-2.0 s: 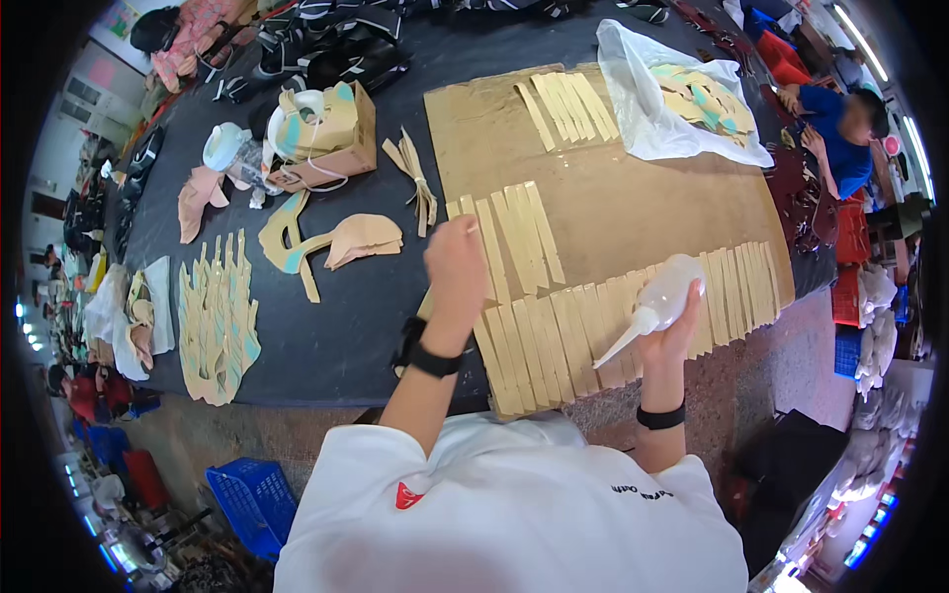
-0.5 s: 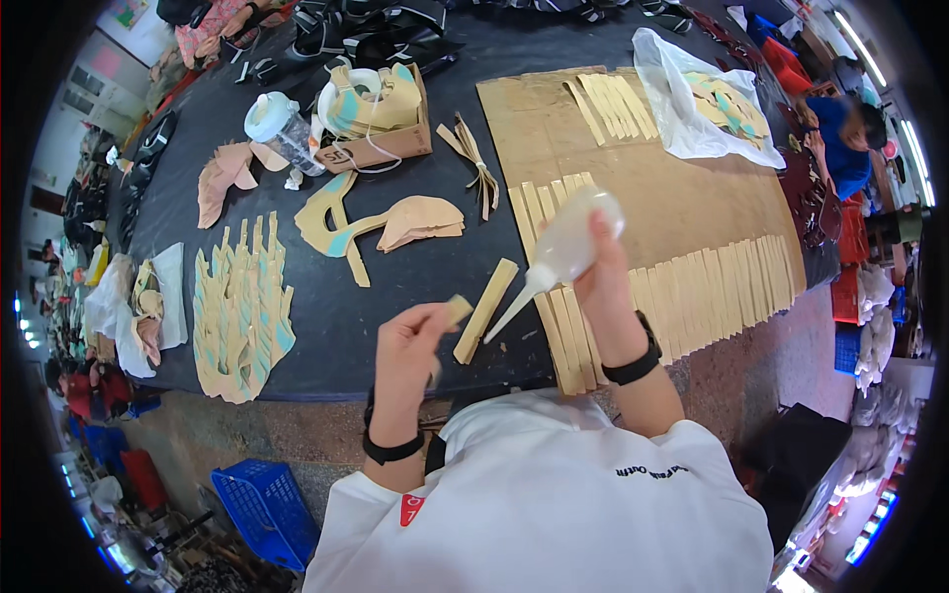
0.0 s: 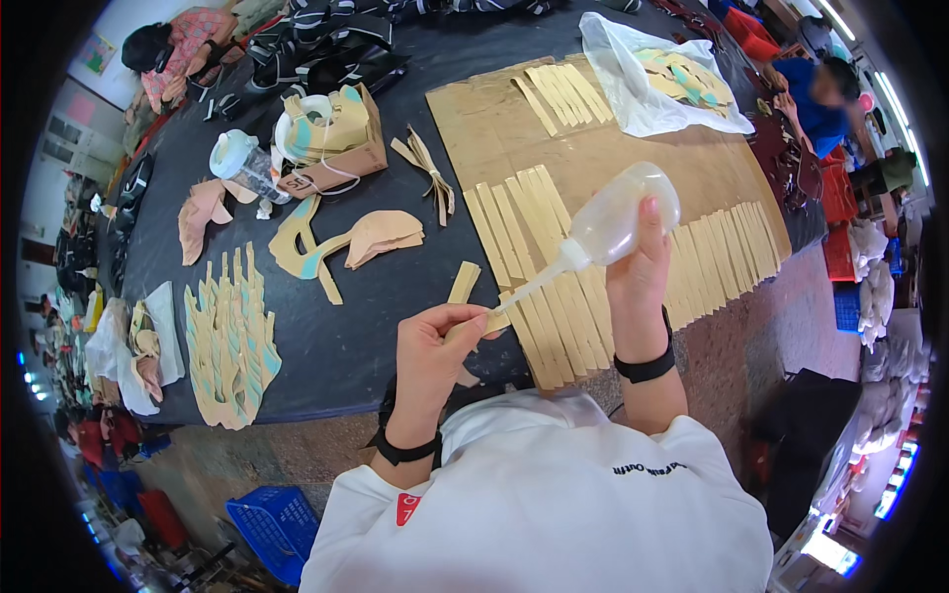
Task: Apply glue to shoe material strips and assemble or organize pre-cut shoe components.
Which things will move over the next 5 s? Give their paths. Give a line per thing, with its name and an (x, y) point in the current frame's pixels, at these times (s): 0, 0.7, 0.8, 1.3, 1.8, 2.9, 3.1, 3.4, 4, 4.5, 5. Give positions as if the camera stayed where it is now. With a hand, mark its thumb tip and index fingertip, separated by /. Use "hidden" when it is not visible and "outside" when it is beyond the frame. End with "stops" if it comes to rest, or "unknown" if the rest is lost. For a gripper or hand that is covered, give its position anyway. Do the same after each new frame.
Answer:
translucent glue squeeze bottle: (617, 218) (700, 216) (714, 219) (733, 244) (715, 235) (540, 270) (539, 271) (525, 275) (489, 269) (488, 272) (479, 281)
stack of tan strips: (461, 291) (461, 291) (461, 291) (461, 291) (461, 291) (459, 296) (452, 308) (451, 299) (443, 305) (442, 311) (450, 308)
tan strip: (491, 325) (570, 330) (578, 329) (568, 216) (568, 210) stops
left hand: (481, 314)/(487, 309) (576, 314)/(582, 321) (591, 298)/(596, 308) (553, 180)/(554, 186) (538, 176)/(529, 174) (465, 289)/(463, 262) (468, 292)/(472, 262) (468, 290)/(469, 269) (452, 310)/(450, 298) (460, 279)/(455, 272) (374, 371)/(381, 367)
right hand: (654, 197)/(632, 183) (739, 214)/(717, 198) (750, 217)/(731, 204) (762, 241)/(748, 235) (746, 229)/(731, 224) (553, 245)/(544, 240) (551, 247)/(543, 241) (536, 251)/(529, 246) (497, 237)/(480, 242) (495, 243)/(477, 248) (479, 256)/(471, 252)

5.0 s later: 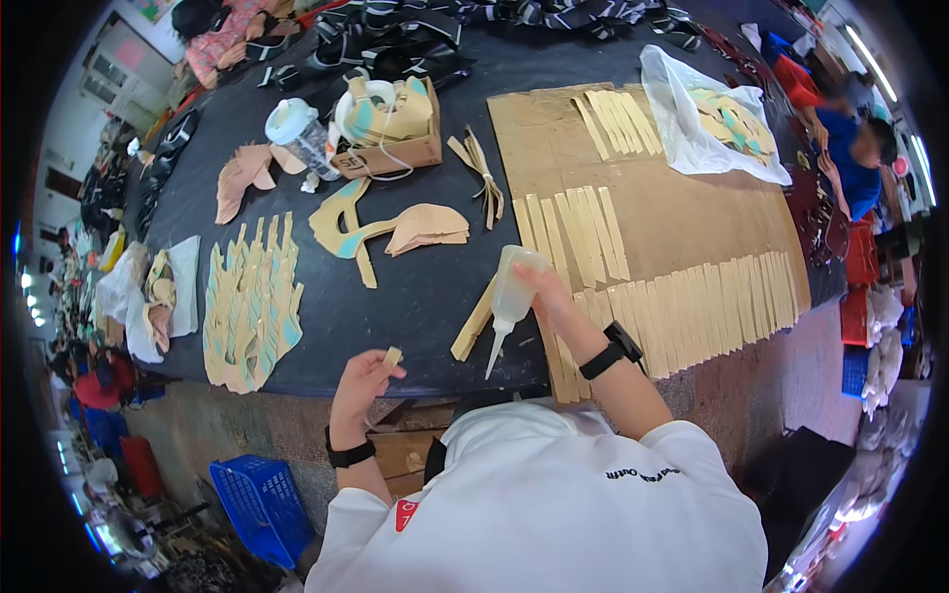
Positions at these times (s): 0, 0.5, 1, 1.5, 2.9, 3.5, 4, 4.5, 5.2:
translucent glue squeeze bottle: (515, 288) (668, 233) (684, 243) (719, 229) (665, 268) (594, 282) (553, 288) (550, 286) (539, 285)
stack of tan strips: (476, 317) (476, 317) (476, 317) (476, 317) (490, 291) (494, 289) (498, 287) stops
tan strip: (391, 359) (540, 355) (559, 379) (604, 322) (622, 229) stops
left hand: (397, 360)/(403, 357) (537, 319)/(542, 315) (567, 320)/(571, 313) (613, 305)/(618, 308) (486, 291)/(478, 274) (495, 295)/(489, 283) (498, 293)/(492, 287) (501, 295)/(496, 283) (498, 296)/(502, 290)
right hand: (519, 263)/(510, 259) (701, 219)/(681, 202) (718, 228)/(699, 210) (752, 228)/(730, 211) (696, 251)/(674, 244) (618, 259)/(601, 254) (575, 261)/(561, 259) (571, 261)/(555, 261) (558, 259)/(543, 258)

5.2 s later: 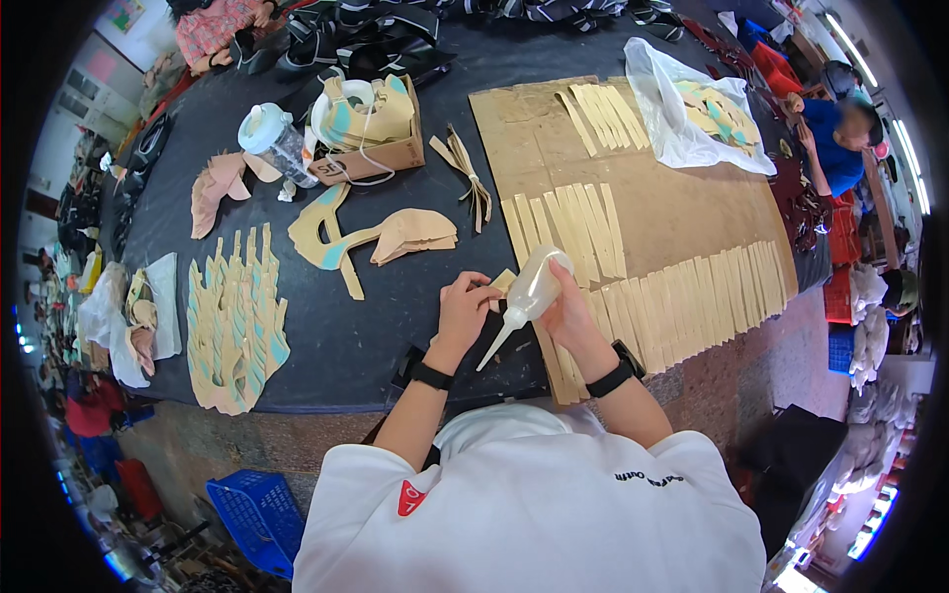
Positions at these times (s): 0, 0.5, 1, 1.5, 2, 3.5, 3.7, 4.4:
translucent glue squeeze bottle: (534, 288) (528, 286) (532, 284) (594, 253) (682, 264) (736, 268) (746, 280) (739, 302)
stack of tan strips: (497, 288) (497, 282) (476, 311) stops
tan strip: hidden hidden hidden (480, 369) (592, 368) (659, 326) (684, 297) (622, 232)
left hand: (491, 300)/(495, 293) (488, 294)/(490, 289) (404, 373)/(402, 379) (480, 348)/(488, 341) (565, 347)/(567, 344) (634, 313)/(637, 306) (661, 282)/(662, 278) (608, 192)/(610, 186)
right hand: (554, 261)/(536, 260) (548, 262)/(529, 259) (551, 256)/(532, 253) (626, 233)/(600, 217) (713, 251)/(697, 235) (768, 267)/(750, 251) (777, 280)/(760, 264) (766, 300)/(750, 291)

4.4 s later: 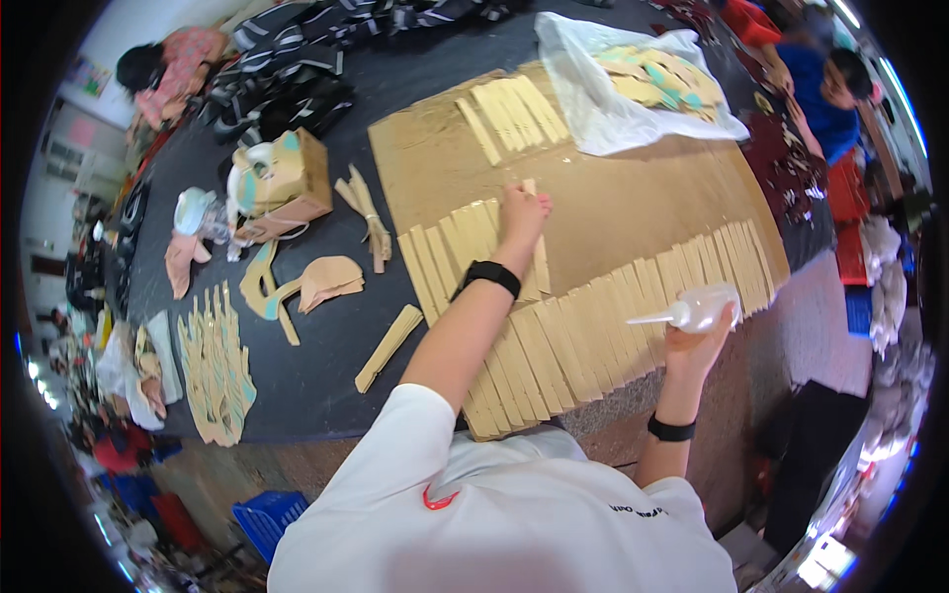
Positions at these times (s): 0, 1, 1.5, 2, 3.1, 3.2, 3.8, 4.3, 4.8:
translucent glue squeeze bottle: (700, 308) (636, 325) (635, 328) (603, 329) (422, 324) (424, 312) (465, 296) (482, 298) (581, 278)
tan strip: (540, 245) (542, 249) (542, 251) (509, 243) stops
tan strip: hidden hidden hidden hidden (327, 382) (343, 394) (367, 409) (375, 406) (430, 391)
left hand: (531, 197)/(535, 189) (528, 197)/(521, 173) (530, 199)/(518, 173) (412, 292)/(409, 276) (328, 369)/(331, 371) (338, 376)/(343, 376) (370, 386)/(378, 385) (375, 382)/(385, 379) (434, 372)/(447, 371)
right hand: (733, 305)/(716, 291) (669, 310)/(641, 301) (669, 312)/(642, 302) (635, 308)/(612, 300) (420, 299)/(423, 294) (427, 291)/(429, 285) (476, 277)/(484, 256) (492, 280)/(495, 257) (616, 272)/(604, 247)

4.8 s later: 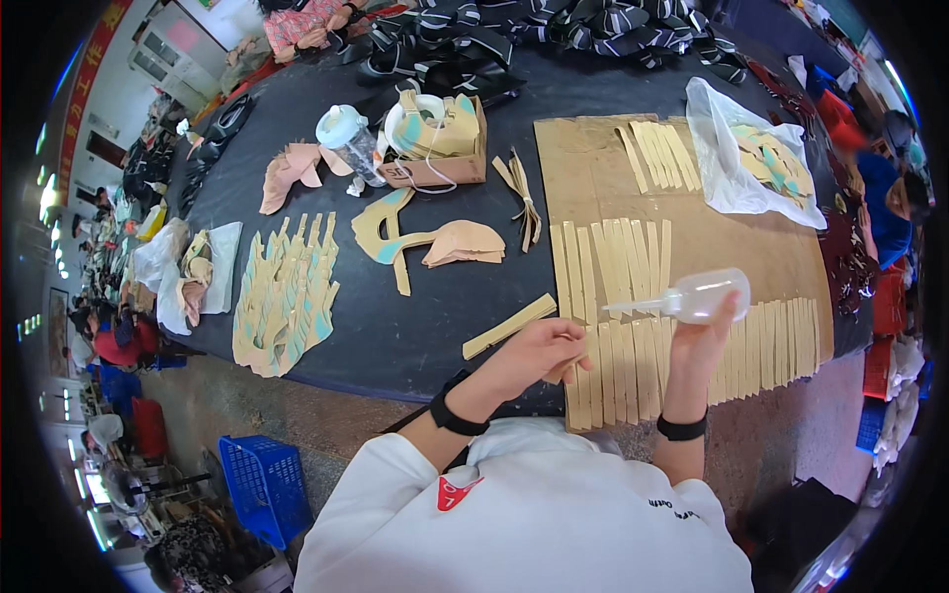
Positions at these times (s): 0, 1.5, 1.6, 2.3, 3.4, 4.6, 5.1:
translucent glue squeeze bottle: (704, 296) (731, 348) (723, 349) (389, 362) (325, 314) (462, 171) (548, 164)
stack of tan strips: (509, 326) (509, 326) (509, 326) (509, 326) (518, 217) (484, 149) (504, 183)
left hand: (583, 342)/(589, 346) (695, 305)/(694, 298) (693, 317)/(690, 314) (380, 379)/(385, 332) (326, 315)/(329, 298) (467, 188)/(459, 161) (459, 253)/(464, 234)
right hand: (736, 294)/(722, 277) (754, 338)/(728, 328) (743, 338)/(715, 331) (421, 340)/(384, 351) (507, 240)/(524, 234) (470, 207)/(491, 170) (523, 173)/(560, 157)

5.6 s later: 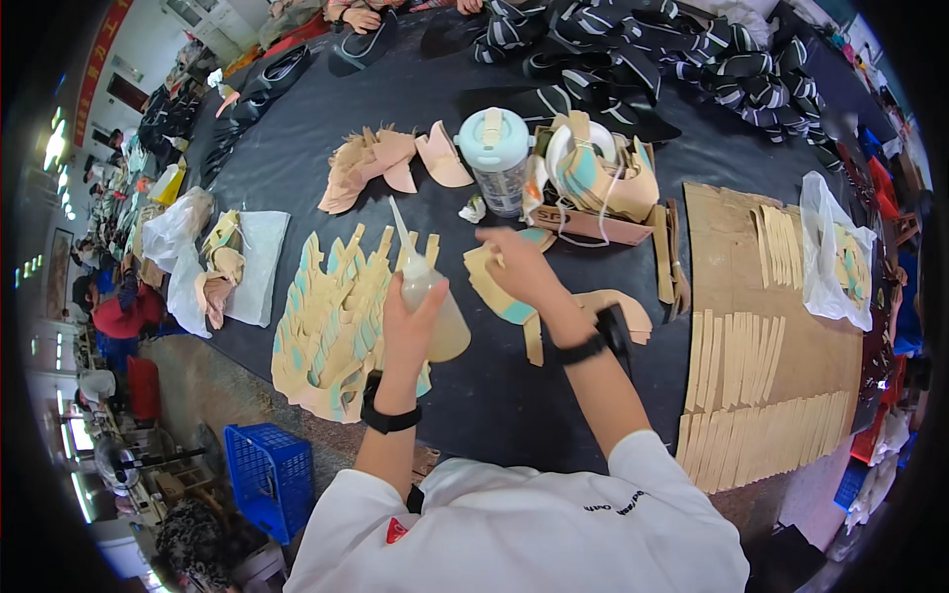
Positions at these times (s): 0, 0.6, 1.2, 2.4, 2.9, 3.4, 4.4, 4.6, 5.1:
translucent glue squeeze bottle: (433, 308) (423, 354) (433, 362) (409, 382) (409, 387) (418, 383) (462, 207) stops
crumpled stained tissue: (473, 209) (444, 252) (434, 258) (451, 247) (434, 264) (434, 292) hidden hidden hidden
left hand: (450, 285)/(433, 275) (431, 338)/(416, 316) (441, 354)/(426, 321) (399, 369)/(424, 357) (401, 379)/(427, 364) (418, 383)/(430, 350) (363, 420)/(348, 403) (337, 419)/(328, 405) (222, 407)/(224, 399)
right hand: (491, 267)/(480, 233) (457, 265)/(449, 245) (458, 276)/(438, 238) (457, 261)/(448, 228) (454, 272)/(437, 229) (443, 307)/(426, 276) (466, 156)/(468, 137) (466, 144)/(475, 130) (213, 359)/(207, 339)

